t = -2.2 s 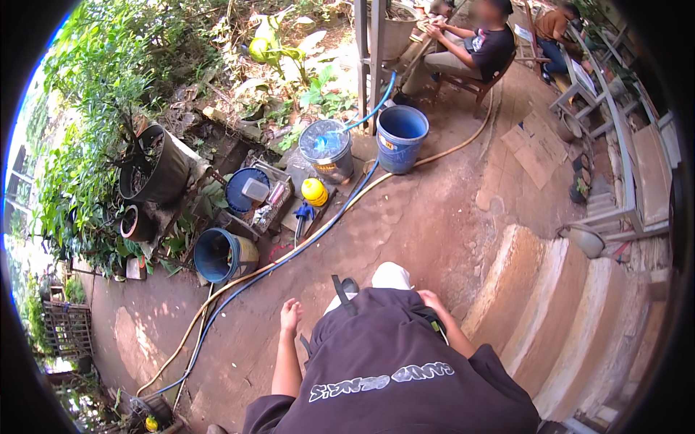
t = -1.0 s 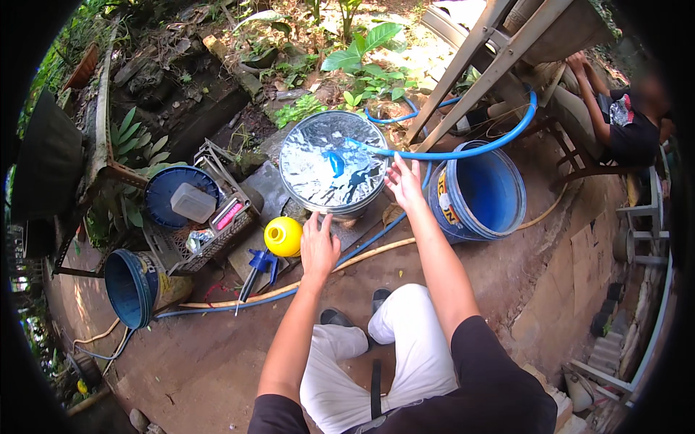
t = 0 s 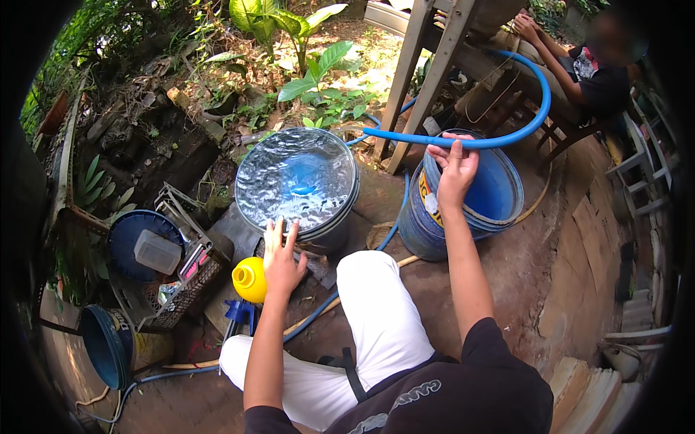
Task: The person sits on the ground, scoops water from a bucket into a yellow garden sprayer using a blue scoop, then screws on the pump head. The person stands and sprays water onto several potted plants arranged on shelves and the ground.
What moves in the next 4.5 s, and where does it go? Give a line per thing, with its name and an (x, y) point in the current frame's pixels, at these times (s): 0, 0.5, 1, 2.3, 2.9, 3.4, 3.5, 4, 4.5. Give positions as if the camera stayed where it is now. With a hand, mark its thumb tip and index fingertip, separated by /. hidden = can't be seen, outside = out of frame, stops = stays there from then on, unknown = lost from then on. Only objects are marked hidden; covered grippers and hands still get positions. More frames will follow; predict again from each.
blue water hose: (502, 141) (571, 145) (542, 151) (505, 110) stops
blue plastic scoop: (304, 179) (304, 179) (304, 179) (304, 179) (304, 179) (296, 175) (294, 179) (288, 171) (285, 163)
left hand: (302, 254)/(297, 221) (300, 253)/(297, 222) (299, 255)/(296, 224) (277, 267)/(267, 246) (264, 296)/(229, 270) (256, 271)/(252, 260) (256, 269)/(252, 258) (255, 267)/(247, 255) (271, 175)/(266, 168)
right hand: (461, 142)/(458, 137) (541, 166)/(538, 159) (502, 188)/(502, 184) (340, 216)/(338, 207) (259, 247)/(246, 234) (328, 174)/(306, 160) (324, 175)/(309, 164) (294, 170)/(300, 163) (297, 155)/(303, 144)

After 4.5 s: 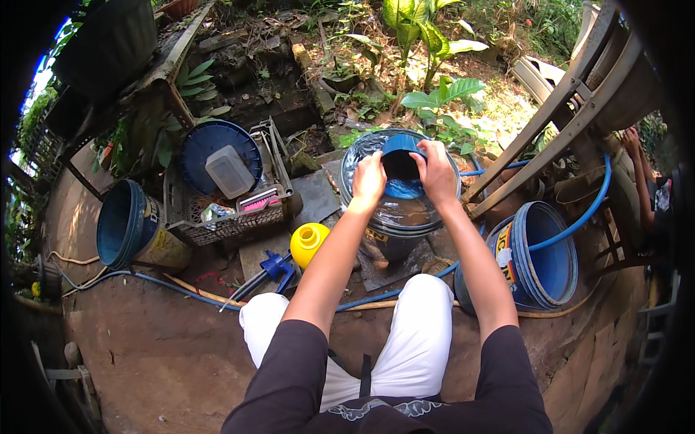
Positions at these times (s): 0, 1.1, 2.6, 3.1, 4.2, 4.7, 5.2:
blue plastic scoop: (401, 158) (393, 156) (405, 158) (409, 170) (345, 254) stops
left hand: (381, 163)/(379, 154) (323, 244)/(316, 225) (315, 244)/(307, 223) (317, 245)/(307, 224) (320, 259)/(315, 237) (317, 255)/(311, 233) (318, 256)/(318, 234)
right hand: (416, 157)/(426, 151) (402, 193)/(410, 192) (424, 185)/(427, 185) (442, 202)/(441, 202) (368, 304)/(364, 292) (360, 301)/(356, 288) (358, 301)/(358, 287)

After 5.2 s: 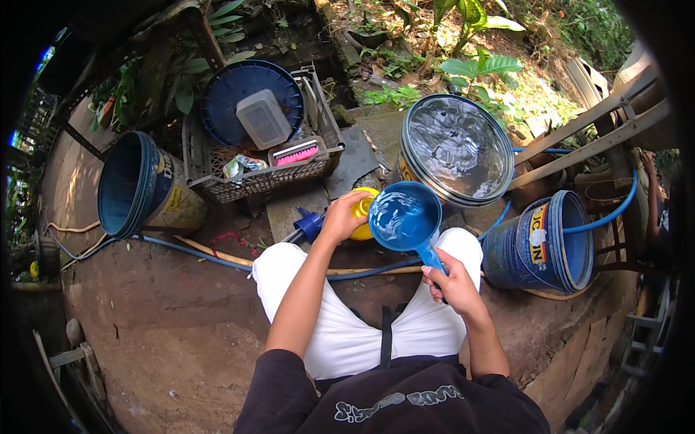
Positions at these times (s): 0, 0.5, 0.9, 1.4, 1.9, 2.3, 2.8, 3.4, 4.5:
blue plastic scoop: (407, 219) (414, 218) (416, 216) (419, 212) (423, 209) (427, 207) (430, 199) (431, 194) (433, 187)
right hand: (425, 271)/(421, 255) (432, 271)/(429, 259) (436, 272)/(433, 259) (440, 272)/(438, 256) (444, 273)/(443, 247) (451, 272)/(449, 252) (455, 267)/(455, 244) (453, 260)/(454, 239) (455, 253)/(459, 229)

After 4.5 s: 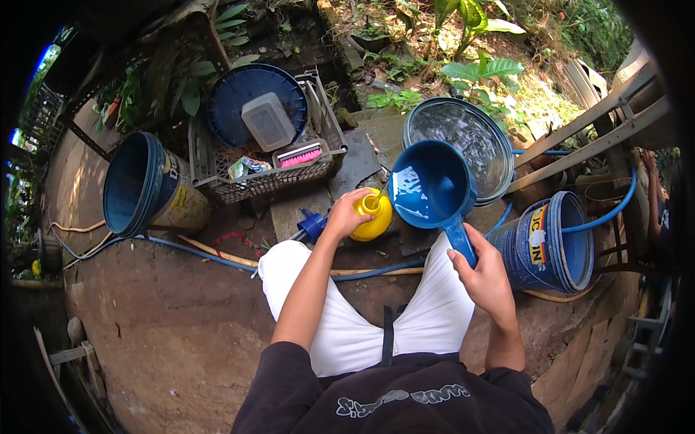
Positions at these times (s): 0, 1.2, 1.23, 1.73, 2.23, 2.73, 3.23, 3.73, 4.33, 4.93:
blue plastic scoop: (433, 188) (433, 183) (433, 183) (435, 181) (433, 179) (430, 178) (429, 175) (426, 174) stops
right hand: (455, 252)/(459, 228) (451, 248)/(459, 221) (451, 248)/(459, 221) (451, 246)/(462, 219) (450, 245)/(461, 218) (446, 245)/(457, 218) (444, 244)/(454, 217) (440, 243)/(451, 214) (434, 242)/(445, 213) (432, 242)/(443, 213)

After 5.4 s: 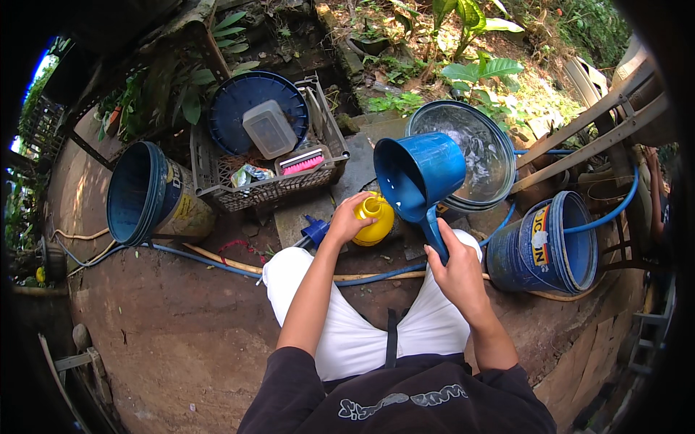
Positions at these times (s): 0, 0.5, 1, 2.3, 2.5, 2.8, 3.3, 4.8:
blue plastic scoop: (420, 178) (413, 176) (405, 175) (481, 161) (479, 163) (464, 165) (475, 156) (413, 197)
right hand: (431, 249)/(441, 221) (425, 252)/(433, 223) (416, 251)/(421, 224) (479, 206)/(484, 185) (473, 209)/(477, 191) (468, 204)/(466, 187) (497, 206)/(491, 191) (441, 262)/(442, 238)

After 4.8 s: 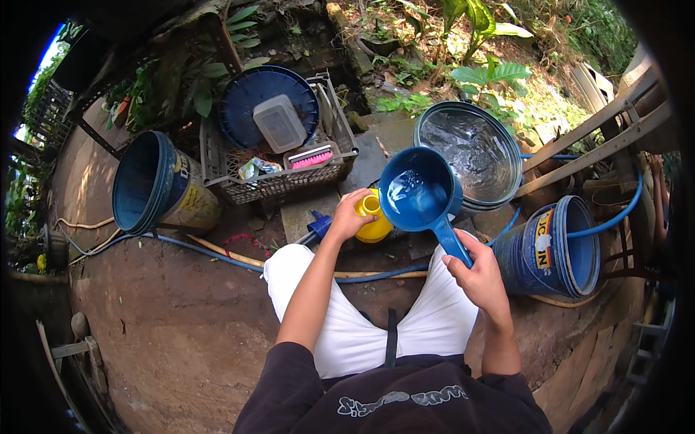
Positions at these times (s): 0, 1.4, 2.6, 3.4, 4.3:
blue plastic scoop: (421, 193) (439, 182) (438, 173) (435, 168) (419, 164)
right hand: (447, 258)/(448, 235) (460, 253)/(465, 226) (457, 248)/(462, 221) (451, 248)/(457, 218) (436, 252)/(438, 221)

